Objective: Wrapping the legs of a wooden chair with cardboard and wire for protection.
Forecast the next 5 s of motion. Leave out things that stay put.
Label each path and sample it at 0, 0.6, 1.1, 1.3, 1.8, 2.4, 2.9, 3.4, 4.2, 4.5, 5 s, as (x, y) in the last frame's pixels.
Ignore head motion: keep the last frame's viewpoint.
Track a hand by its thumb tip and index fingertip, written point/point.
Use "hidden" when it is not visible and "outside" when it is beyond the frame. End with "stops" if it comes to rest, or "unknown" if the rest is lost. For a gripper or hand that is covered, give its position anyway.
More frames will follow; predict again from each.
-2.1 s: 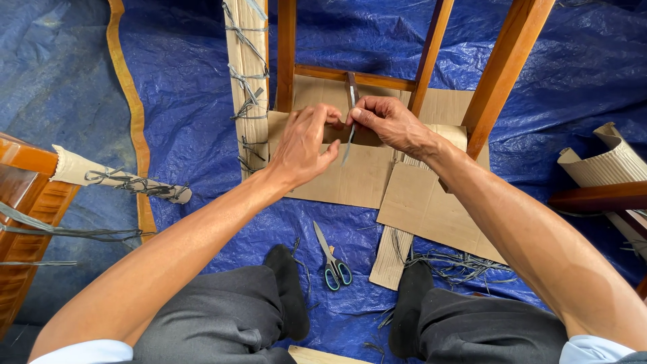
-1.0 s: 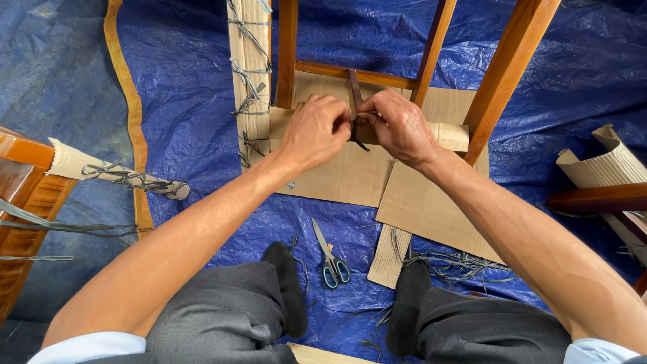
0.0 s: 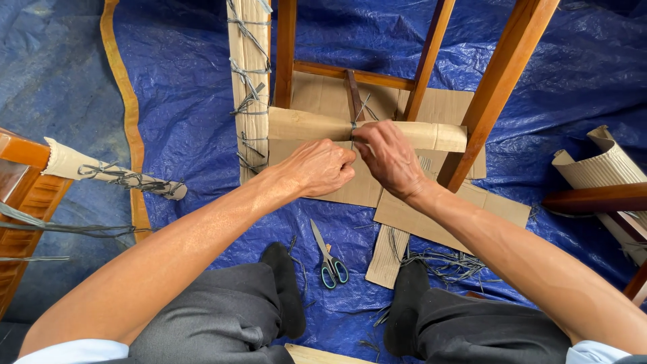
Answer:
left hand: (345, 167)/(337, 171) (354, 125)/(349, 125) (356, 124)/(352, 122) (358, 125)/(354, 124) (354, 126)/(351, 122) (354, 126)/(349, 122) (353, 125)/(349, 122) (353, 125)/(350, 122) (351, 132)/(346, 127) (352, 134)/(350, 124) (349, 131)/(344, 128)
right hand: (361, 140)/(363, 131) (356, 144)/(357, 138) (367, 129)/(371, 128) (366, 128)/(370, 128) (365, 122)/(375, 123) (367, 119)/(373, 121) (364, 123)/(363, 127) stops

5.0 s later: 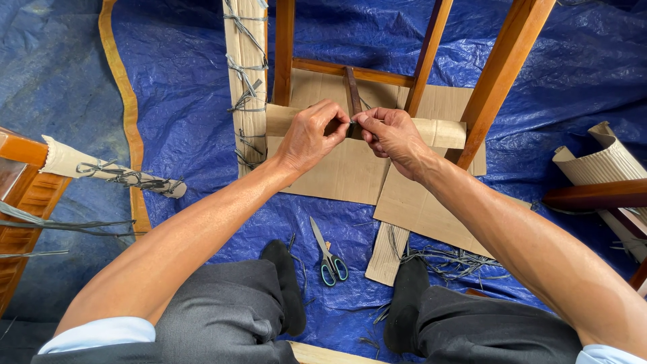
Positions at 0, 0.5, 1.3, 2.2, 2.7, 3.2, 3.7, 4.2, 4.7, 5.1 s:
grey tie wire: hidden hidden hidden hidden (317, 219) (332, 133) (333, 123) stops
left hand: (347, 125)/(342, 121) (338, 127)/(338, 124) (326, 129)/(331, 109) (326, 127)/(326, 97) (331, 134)/(329, 107) (329, 133)/(325, 112) (328, 121)/(322, 115) (334, 108)/(331, 108) stops
right hand: (361, 116)/(357, 123) (370, 105)/(372, 99) (416, 94)/(416, 103) (312, 258)/(320, 254) (322, 219)/(322, 222) (334, 132)/(331, 133) (338, 132)/(340, 136) (336, 131)/(335, 137) (334, 134)/(328, 135) (347, 134)/(338, 137)

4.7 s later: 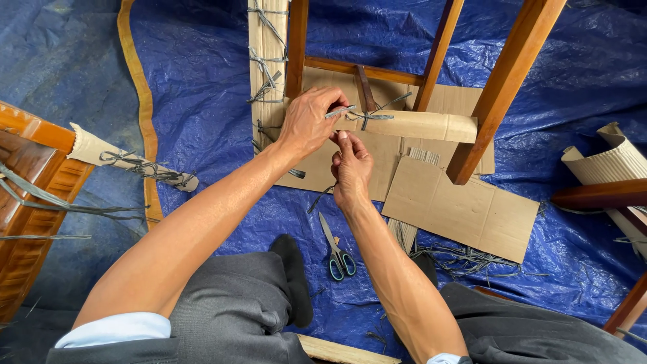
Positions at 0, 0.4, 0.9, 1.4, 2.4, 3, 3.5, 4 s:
right hand: (344, 132)/(338, 133) (357, 131)/(348, 134) (342, 123)/(336, 131) (335, 136)/(330, 146) (354, 69)/(343, 77) (370, 145)/(361, 150) (339, 138)/(336, 135) (344, 141)/(338, 142)

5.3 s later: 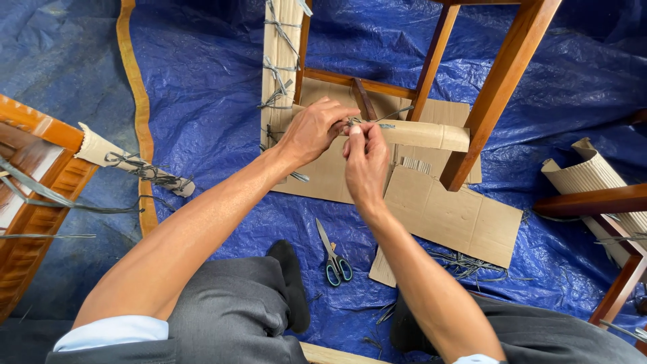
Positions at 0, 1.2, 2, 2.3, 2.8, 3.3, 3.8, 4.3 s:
grey tie wire: (350, 122) (340, 114) (340, 107) (342, 108) (347, 99) (353, 102) (347, 112) (349, 118)
left hand: (343, 122)/(354, 110) (347, 120)/(351, 112) (344, 95)/(341, 91) (344, 93)/(339, 91) (330, 83)/(330, 83) (343, 103)/(340, 95) (345, 119)/(342, 96) (343, 118)/(341, 98)
right hand: (355, 127)/(348, 135) (349, 120)/(349, 113) (347, 122)/(342, 116) (346, 122)/(340, 120) (354, 99)/(346, 116) (355, 98)/(351, 113) (348, 111)/(353, 117) (349, 116)/(354, 118)

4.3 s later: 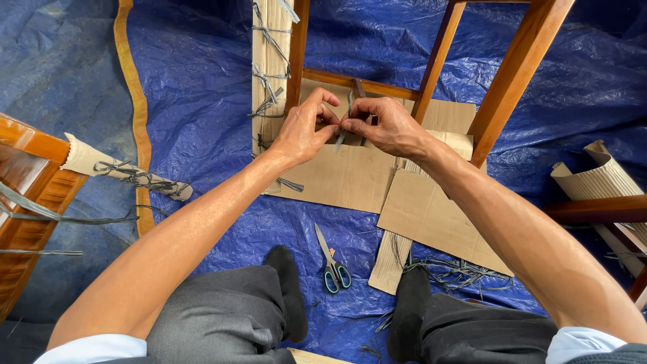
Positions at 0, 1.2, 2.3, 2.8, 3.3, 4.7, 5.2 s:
left hand: (337, 127)/(335, 106) (334, 154)/(326, 155) (332, 158)/(329, 155) (341, 127)/(334, 127) (337, 104)/(338, 110) (336, 128)/(337, 124) (335, 133)/(329, 132)
right hand: (343, 126)/(348, 127) (351, 112)/(359, 108) (345, 112)/(352, 114) (341, 118)/(342, 123) (340, 124)/(346, 134) (345, 132)/(352, 125) (352, 132)/(354, 127)

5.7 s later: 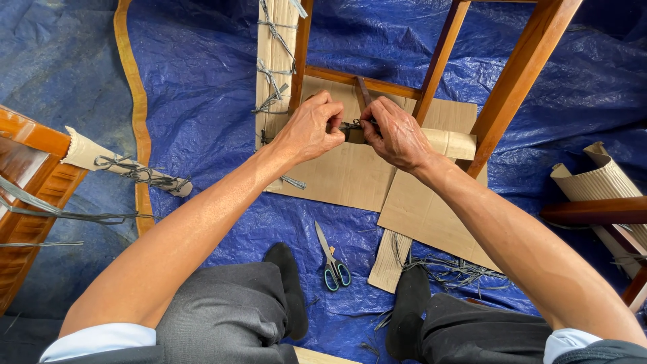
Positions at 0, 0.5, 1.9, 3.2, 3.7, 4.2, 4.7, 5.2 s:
grey tie wire: hidden hidden hidden (328, 135) (320, 141) (321, 144) (319, 150) (321, 127)
left hand: (335, 132)/(329, 128) (334, 132)/(328, 128) (320, 128)/(333, 108) (324, 90)/(326, 88) (309, 136)/(318, 116) (308, 127)/(317, 110) (331, 108)/(315, 113) (327, 113)/(321, 113)
right hand: (364, 126)/(368, 119) (363, 124)/(368, 117) (409, 240)/(417, 239) (337, 156)/(332, 171) (320, 150)/(311, 152) (329, 128)/(323, 131) (327, 128)/(321, 132) (320, 130)/(316, 141)

